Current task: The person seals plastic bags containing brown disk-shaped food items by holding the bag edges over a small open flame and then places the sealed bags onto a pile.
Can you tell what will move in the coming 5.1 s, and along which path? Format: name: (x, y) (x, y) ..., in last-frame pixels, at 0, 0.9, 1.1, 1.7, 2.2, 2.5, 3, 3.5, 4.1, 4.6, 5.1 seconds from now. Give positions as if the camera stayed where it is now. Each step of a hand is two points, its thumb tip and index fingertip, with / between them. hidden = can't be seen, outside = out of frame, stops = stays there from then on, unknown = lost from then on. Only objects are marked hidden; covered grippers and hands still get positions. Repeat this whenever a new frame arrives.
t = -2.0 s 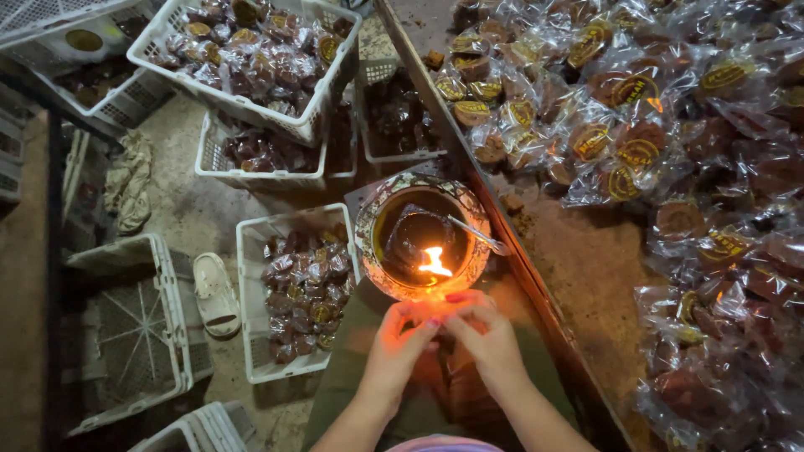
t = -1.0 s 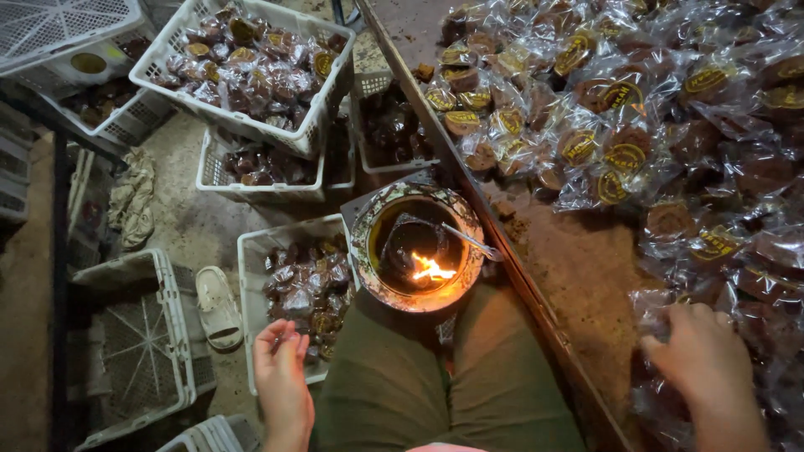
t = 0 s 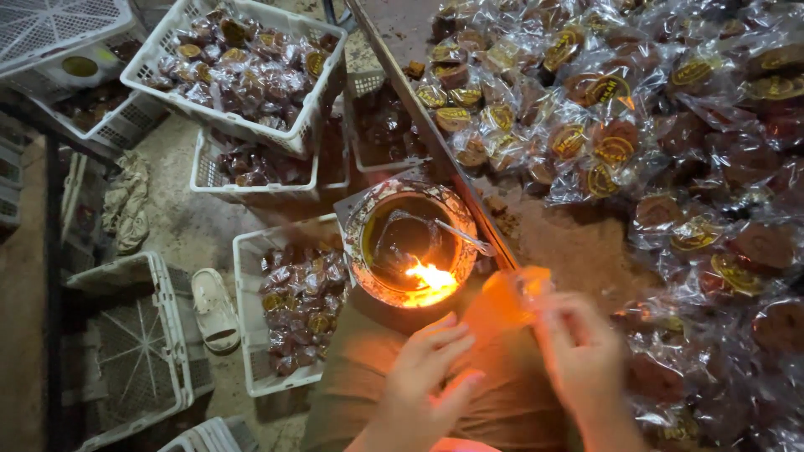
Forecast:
bagged brown disk with yellow label: (509, 299) (415, 324) (420, 326) (430, 334) hidden hidden hidden hidden hidden hidden hidden
bagged brown disk with yellow label: hidden (580, 274) (580, 274) (580, 274) (568, 274) (450, 356) (436, 327) (420, 325) hidden hidden hidden
bagged brown disk with yellow label: hidden (648, 374) (648, 374) (648, 374) (648, 374) (648, 374) (648, 374) (648, 374) (629, 384) (493, 386) (474, 379)
left hand: (475, 371)/(467, 337) (411, 315)/(402, 287) (415, 318)/(398, 287) (432, 371)/(439, 363) (373, 342)/(363, 318) (433, 336)/(435, 341) (414, 318)/(406, 296) (418, 327)/(406, 330) (322, 321)/(313, 306) (503, 407)/(501, 357) (487, 389)/(480, 388)
right hand: (545, 310)/(537, 314) (419, 306)/(414, 296) (426, 307)/(424, 304) (476, 302)/(474, 318) (537, 281)/(570, 256) (434, 375)/(443, 328) (435, 312)/(431, 311) (430, 332)/(433, 349) (622, 413)/(620, 360) (513, 401)/(502, 366) (502, 323)/(510, 336)

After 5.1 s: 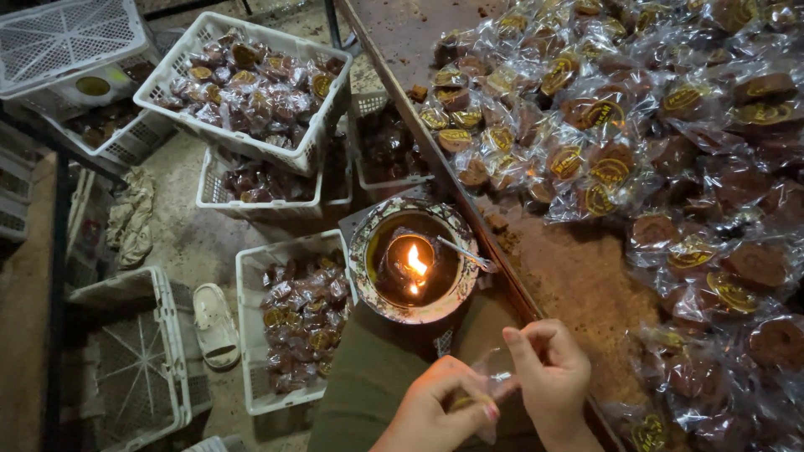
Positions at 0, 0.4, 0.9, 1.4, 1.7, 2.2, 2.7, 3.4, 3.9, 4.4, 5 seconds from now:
bagged brown disk with yellow label: (477, 395) (443, 389) (439, 331) (395, 345) (317, 296) hidden hidden hidden hidden hidden hidden
bagged brown disk with yellow label: (687, 299) (687, 299) (687, 299) (687, 299) (704, 300) (485, 367) (438, 374) (428, 345) (308, 316) hidden hidden
bagged brown disk with yellow label: (729, 294) (729, 294) (729, 294) (729, 294) (732, 292) (626, 309) (626, 309) (626, 309) (616, 306) (471, 370) (442, 368)
left hand: (491, 405)/(484, 404) (438, 357)/(429, 350) (418, 350)/(418, 333) (383, 340)/(374, 341) (295, 335)/(285, 329) (452, 365)/(475, 353) (438, 356)/(449, 360) (421, 344)/(417, 336) (318, 328)/(306, 310) (489, 396)/(467, 337) (430, 354)/(438, 337)
right hand: (505, 339)/(513, 353) (442, 367)/(437, 370) (443, 309)/(441, 317) (491, 340)/(489, 344) (680, 302)/(741, 285) (494, 379)/(473, 367) (442, 376)/(436, 365) (432, 337)/(434, 347) (619, 318)/(612, 280) (497, 360)/(505, 363) (433, 379)/(431, 353)

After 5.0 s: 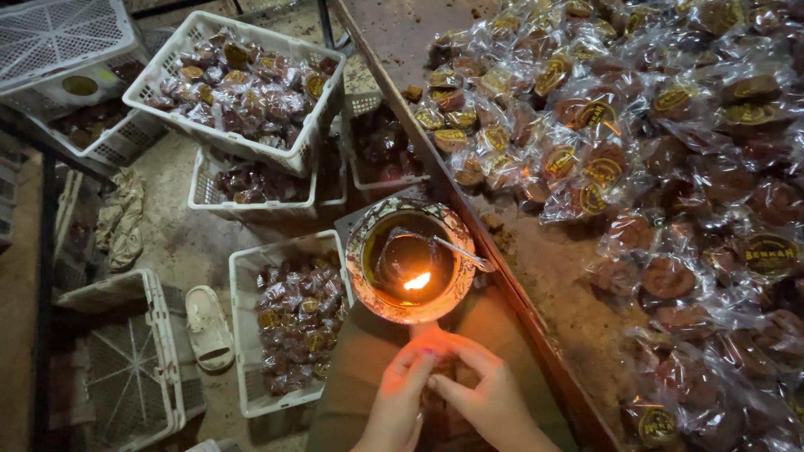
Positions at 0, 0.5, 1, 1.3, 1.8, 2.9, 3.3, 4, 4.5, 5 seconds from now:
bagged brown disk with yellow label: (440, 364) (432, 331) (418, 351) (319, 319) hidden hidden hidden hidden hidden hidden
bagged brown disk with yellow label: (616, 274) (616, 274) (616, 274) (605, 286) (558, 295) (430, 360) (428, 333) (307, 312) hidden hidden
bagged brown disk with yellow label: (685, 316) (685, 316) (685, 316) (685, 316) (685, 316) (685, 316) (685, 316) (676, 313) (564, 314) (472, 357)
left hand: (428, 350)/(435, 334) (417, 343)/(418, 326) (421, 345)/(413, 337) (310, 330)/(305, 308) (426, 346)/(427, 321) (403, 329)/(392, 323) (418, 344)/(418, 328) (301, 334)/(294, 323) (368, 331)/(372, 315) (451, 344)/(456, 350)
right hand: (431, 375)/(428, 349) (439, 311)/(433, 320) (437, 361)/(442, 368) (576, 291)/(586, 274) (565, 313)/(562, 275) (439, 345)/(435, 353) (430, 313)/(426, 321) (639, 315)/(667, 298) (560, 331)/(552, 307) (459, 368)/(460, 336)

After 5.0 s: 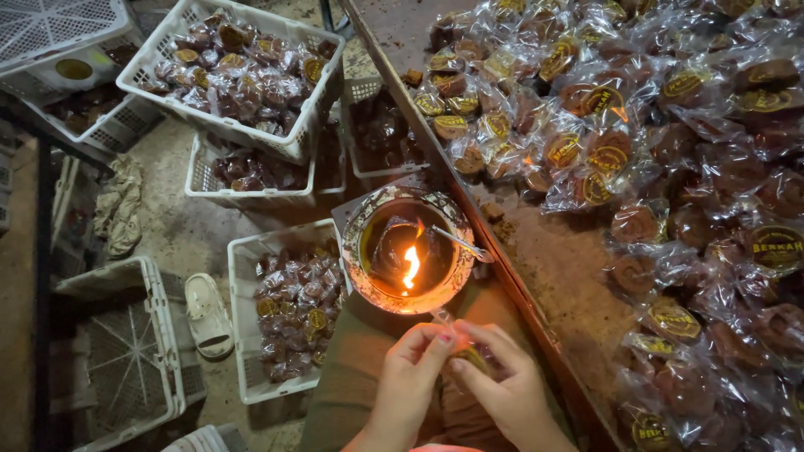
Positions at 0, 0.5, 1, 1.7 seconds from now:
bagged brown disk with yellow label: (467, 352) (424, 323) (420, 336) (317, 318)
bagged brown disk with yellow label: (673, 319) (673, 319) (673, 319) (650, 318)
left hand: (447, 337)/(452, 343) (406, 327)/(402, 299) (426, 342)/(409, 339) (319, 332)/(318, 316)
right hand: (455, 362)/(456, 329) (427, 301)/(422, 310) (433, 342)/(443, 357) (642, 327)/(650, 312)

